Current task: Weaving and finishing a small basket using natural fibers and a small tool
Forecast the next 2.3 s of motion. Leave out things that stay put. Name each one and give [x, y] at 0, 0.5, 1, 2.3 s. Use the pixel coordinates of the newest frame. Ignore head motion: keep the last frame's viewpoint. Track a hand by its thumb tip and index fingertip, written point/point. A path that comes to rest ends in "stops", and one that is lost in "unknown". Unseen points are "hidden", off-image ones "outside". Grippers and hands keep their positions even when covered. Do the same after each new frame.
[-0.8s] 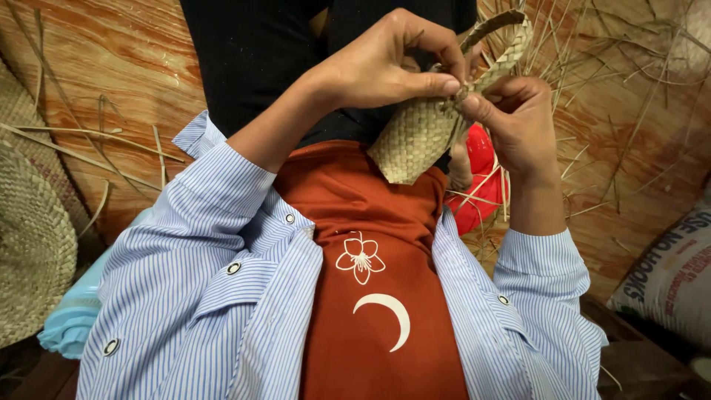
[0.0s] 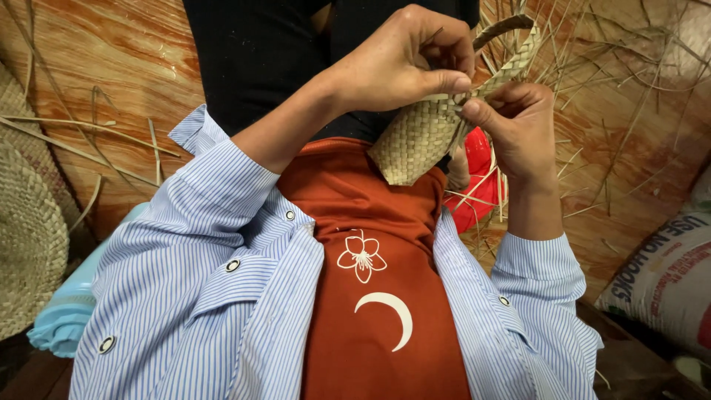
small woven basket with handle: [435, 122] [434, 123] [458, 125] [476, 59]
left hand: [473, 87]/[462, 82] [465, 84]/[456, 78] [489, 86]/[472, 68] [470, 132]/[479, 139]
right hand: [462, 103]/[482, 117] [459, 100]/[467, 104] [489, 92]/[493, 103] [484, 96]/[487, 98]

